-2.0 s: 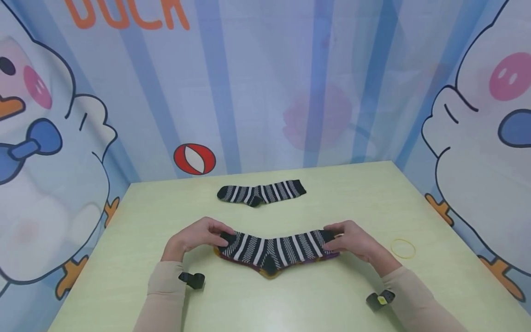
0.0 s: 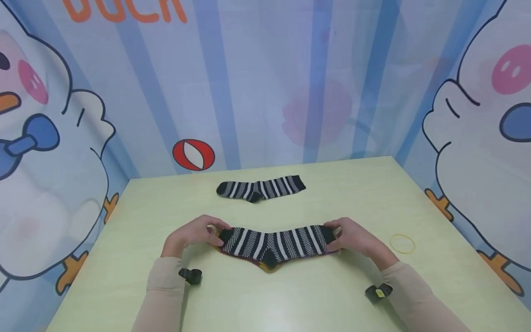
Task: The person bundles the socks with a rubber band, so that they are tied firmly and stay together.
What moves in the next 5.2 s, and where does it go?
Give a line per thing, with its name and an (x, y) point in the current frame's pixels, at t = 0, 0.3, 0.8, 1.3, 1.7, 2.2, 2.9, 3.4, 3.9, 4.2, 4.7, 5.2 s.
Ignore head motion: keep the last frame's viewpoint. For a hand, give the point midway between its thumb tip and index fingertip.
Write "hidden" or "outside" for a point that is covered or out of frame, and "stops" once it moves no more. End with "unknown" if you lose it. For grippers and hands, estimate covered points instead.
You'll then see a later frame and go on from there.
left hand: (230, 231) (229, 231) (229, 231) (229, 223) (228, 215) (224, 198) (221, 184) (222, 182) (223, 181) (225, 183) stops
right hand: (320, 232) (320, 233) (320, 232) (323, 220) (320, 213) (309, 198) (295, 180) (291, 179) (291, 176) (291, 180) (290, 182) (290, 185)

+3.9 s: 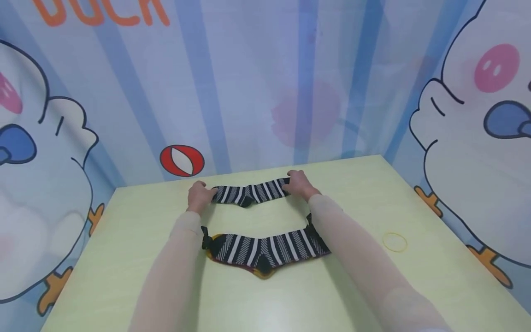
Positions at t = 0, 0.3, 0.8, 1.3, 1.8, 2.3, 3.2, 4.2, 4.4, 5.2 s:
black and white striped sock: (251, 194) (251, 193) (252, 194) (252, 196) (252, 196) (252, 196) (256, 199) (266, 231) (266, 239) (269, 249)
left hand: (214, 186) (216, 188) (219, 189) (216, 190) (221, 193) (219, 193) (219, 190) (222, 211) (222, 220) (225, 233)
right hand: (283, 179) (283, 182) (282, 184) (282, 188) (283, 186) (286, 186) (295, 186) (310, 211) (312, 220) (316, 232)

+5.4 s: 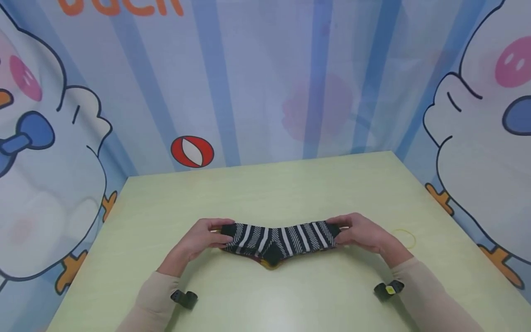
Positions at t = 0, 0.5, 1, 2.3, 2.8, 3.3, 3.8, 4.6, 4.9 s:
stack of purple, maroon and yellow socks: (274, 263) (274, 263) (274, 263) (274, 263) (274, 263) (279, 250) stops
left hand: (235, 226) (235, 230) (236, 230) (319, 240) (319, 243) (316, 237) (316, 234) (308, 224) (306, 224)
right hand: (325, 226) (323, 227) (323, 224) (354, 224) (366, 228) (377, 233) (380, 231) stops

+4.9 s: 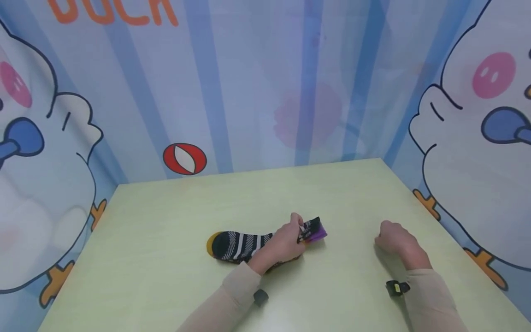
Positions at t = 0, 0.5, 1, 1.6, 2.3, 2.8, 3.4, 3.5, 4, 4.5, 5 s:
yellow rubber band: hidden (386, 237) (382, 239) (366, 235) (344, 223) (349, 228) (340, 236) (333, 232) (316, 232) (305, 229) (304, 231)
right hand: (373, 235) (378, 237) (373, 243) (360, 229) (341, 212) (335, 211) (326, 212) (321, 216) (306, 215) (298, 218) (297, 223)

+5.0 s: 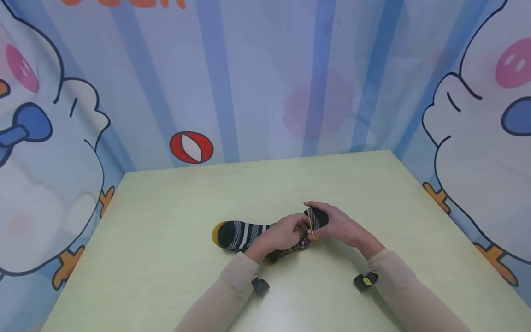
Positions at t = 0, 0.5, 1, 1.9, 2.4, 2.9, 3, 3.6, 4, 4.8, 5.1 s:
black and white striped sock: (265, 230) (265, 230) (266, 230) (276, 246) stops
yellow rubber band: (310, 223) (306, 224) (308, 226) (308, 237) (305, 238) (307, 239) (307, 239) (320, 241) (330, 233) (325, 218) (320, 210)
left hand: (302, 224) (299, 219) (304, 222) (300, 218) (296, 219) (293, 220) (293, 219) (291, 220) (289, 221) (291, 216) (292, 212)
right hand: (303, 215) (302, 216) (304, 212) (310, 209) (308, 212) (306, 229) (306, 231) (319, 236) (332, 229) (316, 192) (307, 200)

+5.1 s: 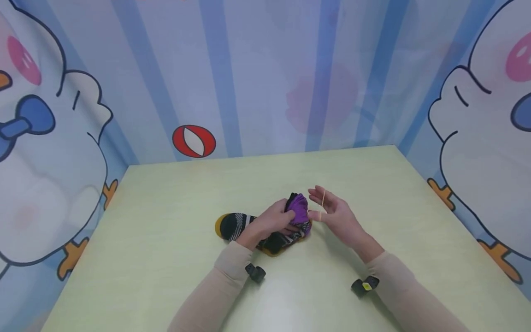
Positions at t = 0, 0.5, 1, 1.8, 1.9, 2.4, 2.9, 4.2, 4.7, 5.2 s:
black and white striped sock: (275, 240) (277, 243) (278, 242) (279, 240) (278, 240) (278, 241) (278, 240) (277, 240) (282, 239) (284, 224)
stack of purple, maroon and yellow socks: (277, 245) (279, 246) (279, 245) (280, 245) (279, 245) (279, 246) (279, 246) (277, 245) (278, 243) (280, 233)
yellow rubber band: (322, 206) (306, 214) (302, 208) (297, 210) (296, 210) (294, 210) (296, 215) (311, 220) (312, 217) (311, 215)
left hand: (294, 208) (298, 210) (302, 210) (303, 212) (302, 208) (294, 207) (293, 207) (302, 214) (294, 222) (288, 218)
right hand: (309, 195) (298, 207) (294, 206) (291, 208) (292, 207) (293, 206) (297, 209) (312, 208) (311, 209) (317, 208)

